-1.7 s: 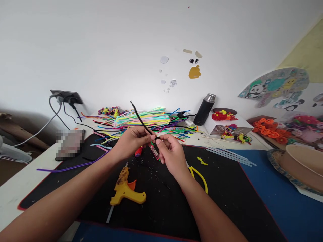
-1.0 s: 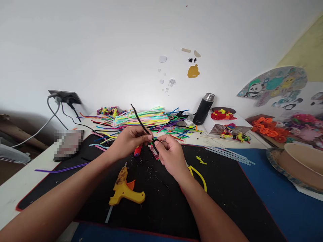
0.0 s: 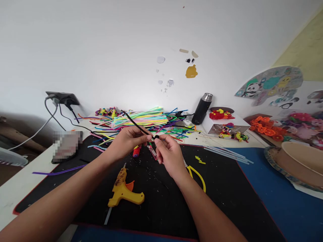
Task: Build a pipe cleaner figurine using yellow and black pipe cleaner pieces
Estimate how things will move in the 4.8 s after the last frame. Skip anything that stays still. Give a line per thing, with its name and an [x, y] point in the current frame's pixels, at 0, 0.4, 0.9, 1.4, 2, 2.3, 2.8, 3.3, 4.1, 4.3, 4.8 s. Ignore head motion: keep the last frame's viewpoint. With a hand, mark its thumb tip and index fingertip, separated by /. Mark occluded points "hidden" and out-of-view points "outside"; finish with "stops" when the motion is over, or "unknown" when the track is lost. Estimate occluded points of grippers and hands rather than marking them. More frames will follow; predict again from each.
black pipe cleaner: [137, 126] [139, 125] [146, 124] [140, 125] [141, 125] [139, 124] [143, 132] [142, 133] [143, 129] [143, 129] [147, 134]
scissors with red and yellow handles: [190, 171] [190, 171] [190, 171] [190, 171] [190, 171] [190, 171] [190, 171] [190, 171] [184, 173] [184, 172] [184, 178]
left hand: [155, 138]/[152, 137] [156, 139]/[152, 140] [153, 140]/[146, 145] [156, 140]/[151, 141] [157, 140]/[152, 142] [156, 138]/[151, 140] [142, 129]/[145, 121] [140, 132]/[138, 138] [140, 134]/[143, 138] [139, 133]/[142, 138] [142, 137]/[146, 142]
right hand: [154, 138]/[156, 142] [154, 139]/[157, 144] [150, 144]/[151, 149] [152, 140]/[154, 144] [154, 140]/[155, 144] [154, 138]/[154, 143] [156, 137]/[157, 143] [159, 138]/[158, 143] [186, 180]/[186, 174] [188, 179]/[187, 175] [180, 173]/[182, 175]

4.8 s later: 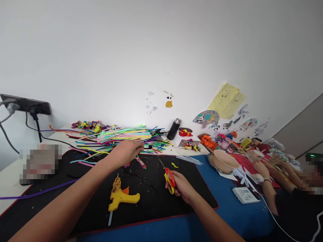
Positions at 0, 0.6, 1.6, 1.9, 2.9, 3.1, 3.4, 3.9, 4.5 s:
black pipe cleaner: [144, 145] [143, 145] [146, 149] [147, 152] [148, 155] [148, 155] [148, 156] [149, 160] [148, 159]
left hand: [142, 147]/[142, 152] [142, 146]/[142, 151] [143, 148]/[144, 151] [144, 153]/[145, 156] [145, 156]/[145, 160] [146, 157]/[146, 160] [146, 158]/[146, 161] [145, 163]/[145, 166] [145, 164]/[145, 167]
right hand: [165, 172]/[165, 176] [170, 172]/[161, 175] [157, 172]/[152, 176] [156, 171]/[150, 177] [153, 173]/[152, 180] [152, 174]/[152, 181] [153, 175]/[156, 182] [157, 182]/[157, 184] [155, 184]/[155, 186]

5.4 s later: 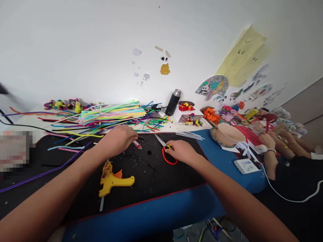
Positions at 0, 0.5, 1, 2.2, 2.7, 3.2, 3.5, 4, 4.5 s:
black pipe cleaner: [140, 138] [140, 141] [140, 142] [135, 129] [137, 129] [139, 130] [139, 130] [139, 131] [142, 133]
left hand: [135, 136]/[135, 140] [137, 140]/[136, 143] [137, 140]/[136, 144] [133, 130]/[132, 134] [135, 130]/[133, 133] [136, 132]/[136, 133] [135, 132]/[136, 132] [136, 132]/[137, 133] [140, 135]/[146, 133]
right hand: [166, 149]/[167, 148] [148, 156]/[151, 150] [149, 150]/[149, 148] [138, 129]/[138, 133] [141, 131]/[141, 134] [142, 129]/[142, 133] [141, 130]/[142, 134] [141, 133]/[142, 136] [140, 138]/[143, 139]

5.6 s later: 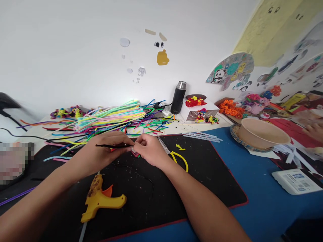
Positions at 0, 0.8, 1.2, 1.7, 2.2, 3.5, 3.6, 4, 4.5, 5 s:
black pipe cleaner: [114, 146] [106, 126] [110, 128] [114, 131] [113, 129] [111, 128] [114, 127] [115, 127] [119, 124] [115, 123]
left hand: [131, 147]/[135, 147] [125, 130]/[125, 131] [131, 134]/[129, 133] [131, 135]/[131, 132] [134, 139]/[131, 141] [131, 136]/[130, 136] [130, 135]/[129, 136] [131, 139]/[129, 142] [132, 139]/[127, 143] [132, 135]/[126, 140]
right hand: [133, 147]/[136, 147] [134, 134]/[137, 136] [131, 136]/[136, 138] [134, 136]/[138, 138] [133, 144]/[136, 144] [133, 139]/[136, 141] [133, 139]/[136, 141] [131, 146]/[134, 147] [130, 144]/[131, 146] [130, 142]/[132, 143]

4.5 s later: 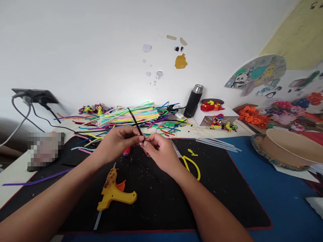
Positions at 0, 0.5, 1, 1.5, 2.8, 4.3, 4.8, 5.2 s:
black pipe cleaner: [136, 124] [133, 122] [133, 126] [132, 123] [138, 129] [133, 131] [143, 127] [131, 119]
left hand: [147, 139]/[142, 142] [147, 135]/[141, 139] [146, 138]/[142, 141] [146, 136]/[140, 140] [145, 142]/[142, 145] [149, 139]/[145, 136] [148, 141]/[144, 145] [143, 132]/[138, 136]
right hand: [144, 143]/[145, 145] [145, 141]/[146, 142] [146, 145]/[147, 146] [146, 141]/[147, 143] [146, 149]/[146, 150] [148, 137]/[151, 139] [144, 145]/[146, 147] [148, 134]/[151, 147]

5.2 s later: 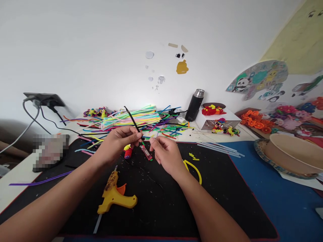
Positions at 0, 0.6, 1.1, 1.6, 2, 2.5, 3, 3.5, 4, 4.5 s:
black pipe cleaner: [134, 122] [134, 125] [135, 127] [145, 131] [138, 125] [136, 128] [137, 129] [144, 137] [131, 126] [135, 132]
left hand: [145, 135]/[140, 139] [147, 137]/[142, 141] [149, 138]/[144, 142] [148, 143]/[145, 147] [148, 141]/[143, 143] [149, 139]/[143, 141] [146, 137]/[143, 137] [149, 144]/[144, 149] [144, 134]/[141, 136] [147, 138]/[144, 136]
right hand: [149, 137]/[152, 150] [146, 142]/[148, 143] [148, 141]/[151, 143] [148, 148]/[148, 150] [146, 143]/[148, 146] [148, 142]/[150, 145] [148, 143]/[151, 146] [145, 151]/[149, 156] [146, 142]/[148, 145] [149, 140]/[151, 142]

